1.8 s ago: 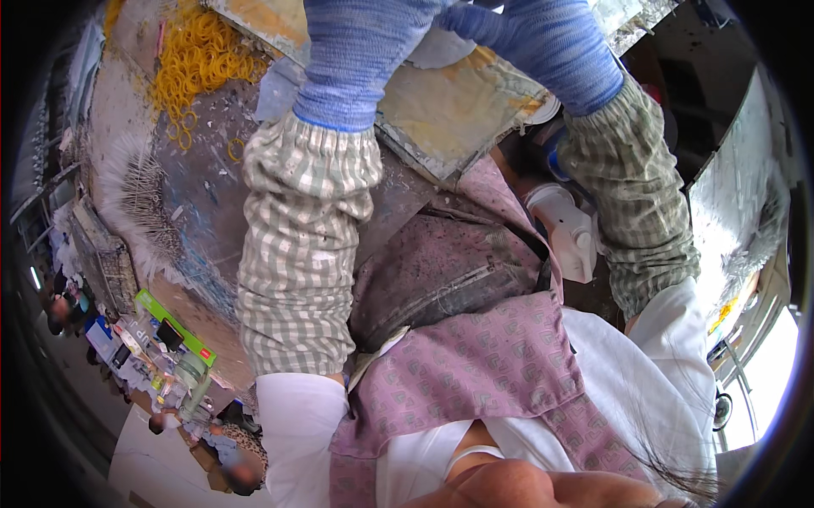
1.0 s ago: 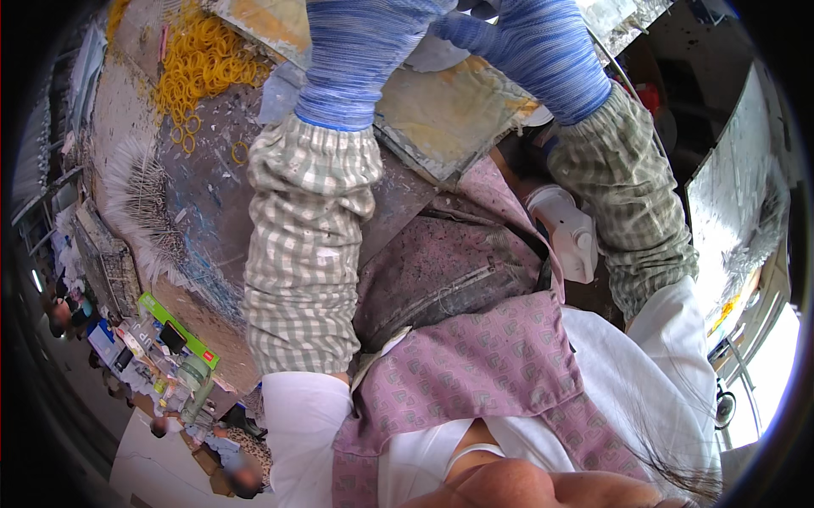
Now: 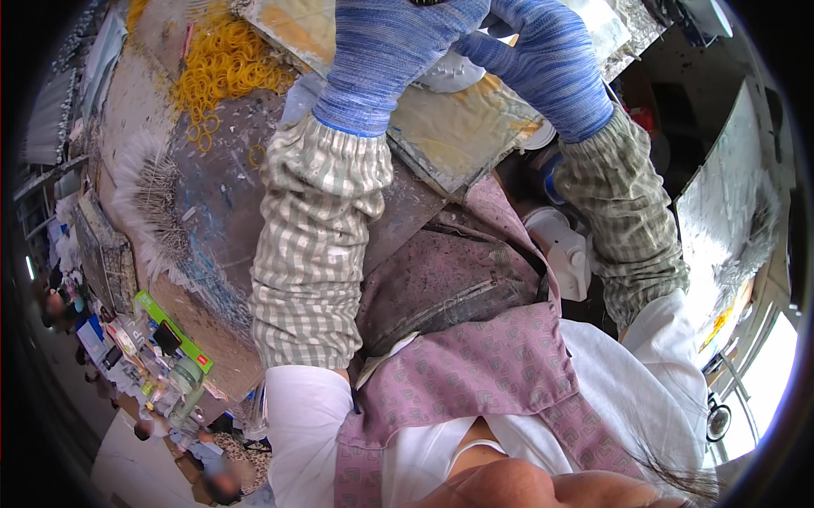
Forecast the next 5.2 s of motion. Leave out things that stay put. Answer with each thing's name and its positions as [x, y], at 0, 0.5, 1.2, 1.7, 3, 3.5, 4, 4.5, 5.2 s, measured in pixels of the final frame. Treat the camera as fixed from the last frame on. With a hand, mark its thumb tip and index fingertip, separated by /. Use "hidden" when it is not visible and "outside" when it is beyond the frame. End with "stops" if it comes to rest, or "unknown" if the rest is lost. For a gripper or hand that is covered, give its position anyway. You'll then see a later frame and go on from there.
bundle of white wire-handled brushes: [432, 10] [454, 2] [228, 263] [218, 286] [207, 301] [223, 295] [272, 281] [202, 274] [338, 210]
yellow rubber band: [257, 156] [257, 156] [253, 166] [197, 327] [211, 359] [183, 354] [209, 296] [181, 336] hidden
left hand: outside [498, 0]/outside [224, 237]/[211, 237] [230, 277]/[218, 269] [230, 283]/[151, 295] [244, 274]/[151, 291] [277, 273]/[244, 272] [277, 322]/[254, 291] [339, 237]/[305, 222]
right hand: [446, 48]/[446, 9] [467, 54]/[467, 12] [287, 136]/[253, 136] [233, 284]/[204, 253] [231, 321]/[261, 278] [223, 352]/[172, 273] [175, 193]/[180, 169] [227, 274]/[172, 268] [352, 225]/[334, 209]

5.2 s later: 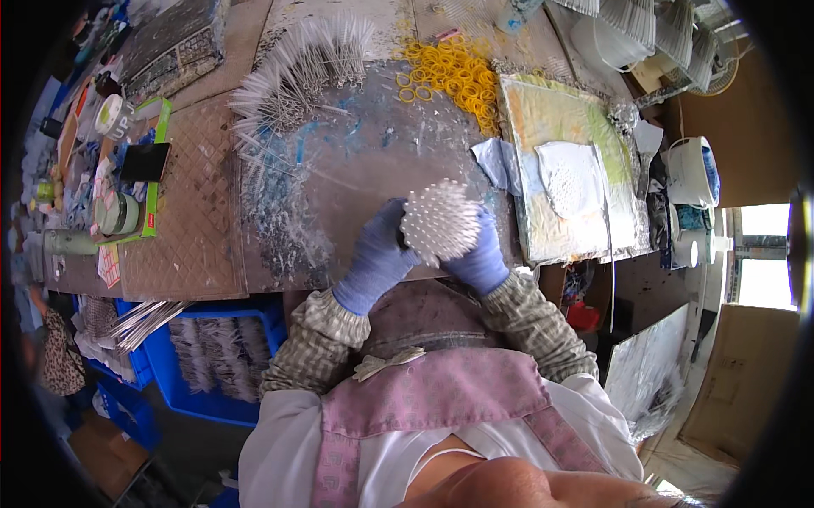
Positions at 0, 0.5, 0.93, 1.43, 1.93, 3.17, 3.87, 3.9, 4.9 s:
bundle of white wire-handled brushes: [440, 222] [437, 225] [439, 239] [433, 245] [432, 240] [419, 213] [430, 260] [428, 262] [405, 222]
left hand: [429, 238]/[423, 208] [419, 236]/[415, 209] [415, 231]/[416, 212] [415, 239]/[413, 211] [414, 236]/[414, 208] [407, 233]/[407, 198] [393, 241]/[392, 222] [398, 251]/[392, 227] [347, 192]/[378, 175]
right hand: [426, 241]/[428, 221] [426, 240]/[424, 222] [440, 226]/[430, 215] [427, 242]/[423, 216] [424, 237]/[422, 213] [421, 235]/[423, 211] [434, 269]/[449, 199] [433, 274]/[452, 199] [494, 245]/[496, 194]

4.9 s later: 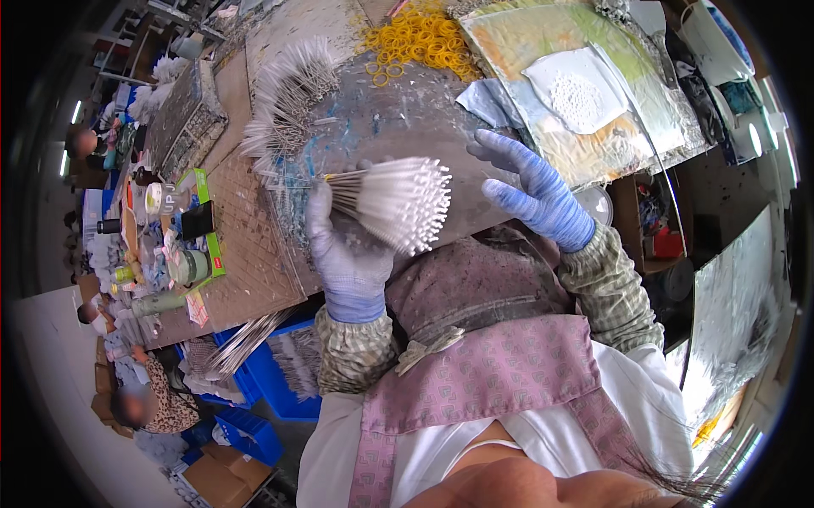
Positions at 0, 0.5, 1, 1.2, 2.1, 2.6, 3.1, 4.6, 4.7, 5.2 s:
bundle of white wire-handled brushes: [384, 198] [386, 195] [385, 200] [403, 197] [426, 161] [537, 98] hidden [480, 115] [482, 122] [496, 108]
yellow rubber band: [323, 190] [323, 188] [313, 188] [331, 181] [408, 166] hidden hidden hidden hidden [460, 53]
left hand: [318, 193]/[343, 167] [325, 193]/[340, 161] [366, 193]/[326, 152] [394, 188]/[332, 142] [444, 173]/[371, 108] [560, 70]/[544, 33] [569, 74]/[556, 38] [446, 56]/[467, 62] [449, 63]/[474, 72] [471, 78]/[484, 72]
right hand: [487, 190]/[479, 136] [501, 188]/[492, 139] [478, 173]/[461, 115] [438, 201]/[417, 143] [462, 175]/[462, 158] [553, 80]/[555, 63] [559, 90]/[565, 84] [551, 45]/[544, 41] [548, 47]/[539, 43] [515, 80]/[526, 74]

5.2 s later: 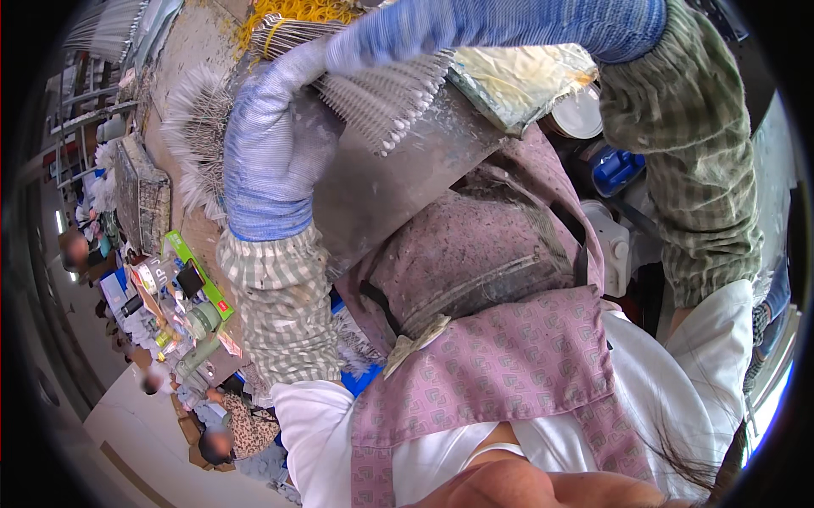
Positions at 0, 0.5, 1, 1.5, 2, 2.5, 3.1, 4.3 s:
bundle of white wire-handled brushes: [362, 70] [357, 48] [357, 50] [353, 46] [309, 45] [399, 26] hidden [382, 35]
left hand: [300, 56]/[326, 31] [321, 86]/[316, 70] [354, 72]/[311, 74] [342, 91]/[330, 69] [350, 86]/[235, 42] outside outside [305, 1]/outside
right hand: [327, 39]/[380, 1] [387, 87]/[390, 16] [386, 84]/[367, 24] [378, 56]/[335, 16] [372, 61]/[369, 54] outside outside outside

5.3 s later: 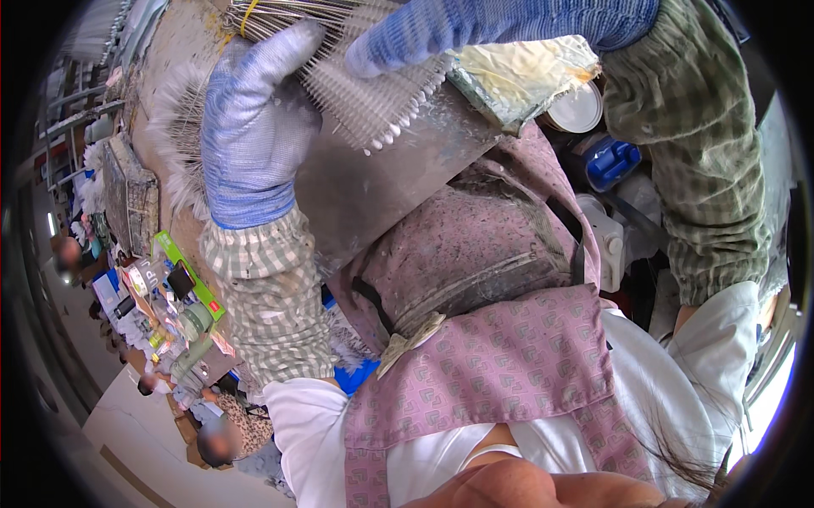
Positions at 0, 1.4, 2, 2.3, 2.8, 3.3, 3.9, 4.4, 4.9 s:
bundle of white wire-handled brushes: [350, 57] [325, 39] [333, 35] [329, 25] [321, 23] [383, 29] hidden hidden [422, 20]
yellow rubber band: [247, 17] [232, 23] [239, 17] [241, 14] [222, 3] hidden hidden hidden hidden
left hand: [290, 33]/[305, 1] [310, 48]/[279, 1] [314, 39]/outside [319, 32]/outside outside outside outside outside outside
right hand: [354, 58]/outside [388, 55]/outside [369, 46]/outside [379, 24]/outside outside outside outside outside outside

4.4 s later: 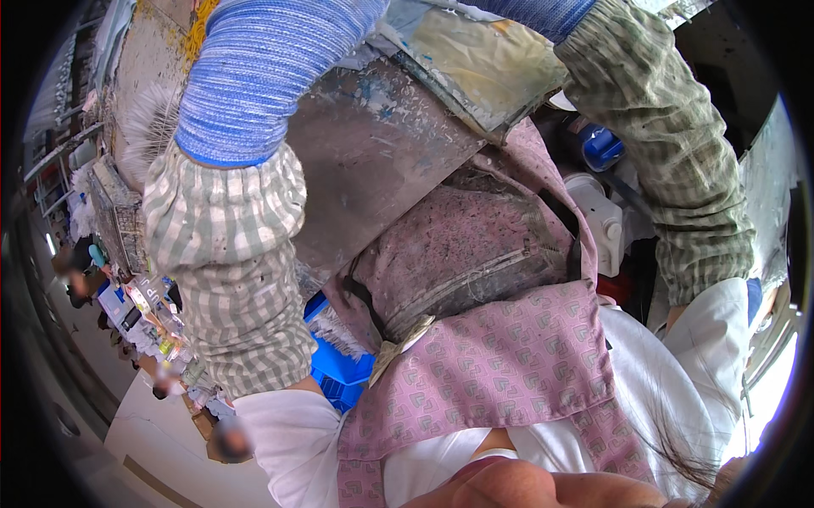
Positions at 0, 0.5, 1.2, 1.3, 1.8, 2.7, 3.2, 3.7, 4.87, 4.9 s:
bundle of white wire-handled brushes: hidden [379, 18] [307, 117] [302, 126] [282, 139] [226, 162] [291, 194] [255, 202] [214, 260] [217, 257]
yellow rubber band: hidden hidden [245, 87] [241, 95] [214, 115] hidden hidden [191, 216] [148, 274] [148, 271]

